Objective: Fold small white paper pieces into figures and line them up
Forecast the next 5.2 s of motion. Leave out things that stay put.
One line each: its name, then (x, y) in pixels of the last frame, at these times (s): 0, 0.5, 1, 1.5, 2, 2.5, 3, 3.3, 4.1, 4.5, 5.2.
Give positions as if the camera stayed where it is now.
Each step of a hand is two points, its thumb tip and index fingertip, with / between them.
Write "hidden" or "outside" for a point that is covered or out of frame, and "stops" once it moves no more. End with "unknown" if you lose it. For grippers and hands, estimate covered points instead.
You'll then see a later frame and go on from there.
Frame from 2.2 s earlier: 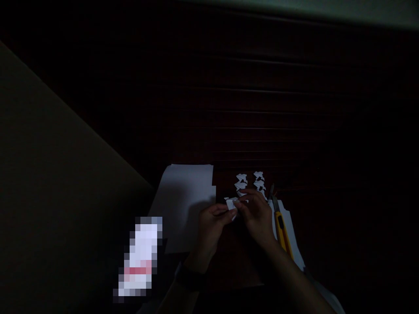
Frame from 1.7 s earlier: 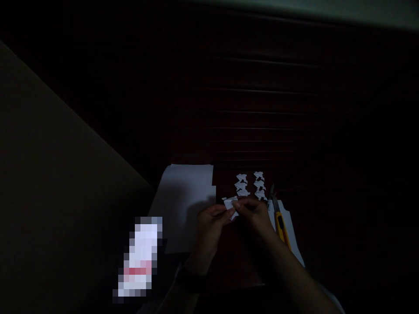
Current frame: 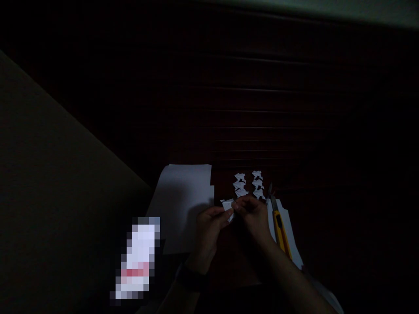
left hand: (232, 210)/(229, 211) (232, 210)/(229, 212) (233, 211)/(231, 212) (235, 210)/(231, 211) (231, 209)/(229, 210) (230, 209)/(229, 208) (233, 209)/(231, 210) (235, 211)/(236, 211) (234, 209)/(236, 205) stops
right hand: (236, 204)/(236, 203) (237, 205)/(232, 205) (237, 206)/(231, 205) (240, 204)/(240, 200) (236, 207)/(241, 196) (231, 217)/(236, 202) (231, 218)/(236, 203) (232, 219)/(237, 204) (232, 222)/(236, 205) (234, 217)/(234, 204) (231, 223)/(234, 202)

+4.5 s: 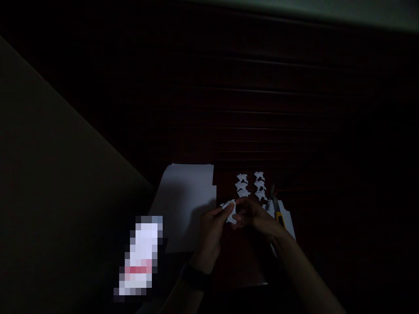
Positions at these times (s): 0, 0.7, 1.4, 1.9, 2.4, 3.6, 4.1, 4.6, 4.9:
right hand: (236, 217)/(236, 205) (233, 223)/(237, 202) (235, 222)/(240, 207) (235, 226)/(236, 207) (236, 216)/(237, 206) (238, 209)/(236, 206) (239, 205)/(239, 201) (236, 208)/(239, 195) (239, 207)/(244, 195)

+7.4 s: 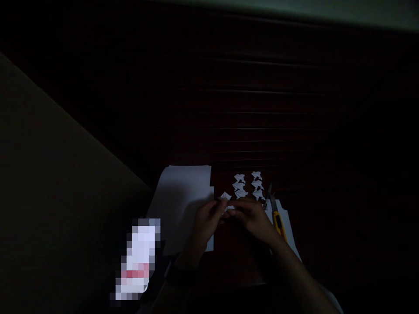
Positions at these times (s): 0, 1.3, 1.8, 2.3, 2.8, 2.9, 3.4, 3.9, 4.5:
right hand: (233, 212)/(227, 204) (235, 203)/(230, 202) (236, 203)/(232, 201) (237, 205)/(232, 204) (234, 208)/(234, 210) (233, 209)/(233, 210) (233, 207)/(231, 205) (233, 209)/(230, 212) (231, 212)/(233, 216)

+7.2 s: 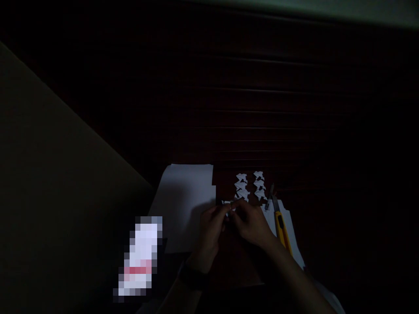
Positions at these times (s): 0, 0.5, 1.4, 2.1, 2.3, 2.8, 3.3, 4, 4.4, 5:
small folded white paper figure: (228, 207) (227, 204) (230, 202) (232, 203) (233, 209) (235, 214) (229, 215) stops
left hand: (229, 206)/(231, 209) (226, 205)/(229, 208) (229, 205)/(233, 207) (233, 207)/(232, 208) (236, 213)/(235, 212) (229, 207)/(230, 204) (227, 206)/(227, 197) stops
right hand: (234, 213)/(231, 209) (236, 209)/(229, 207) (236, 207)/(237, 204) (250, 198)/(250, 192) (241, 204)/(238, 196) (238, 208)/(233, 204) (236, 211)/(236, 212) (234, 206)/(234, 207) (234, 208)/(235, 207) (237, 209)/(237, 207)

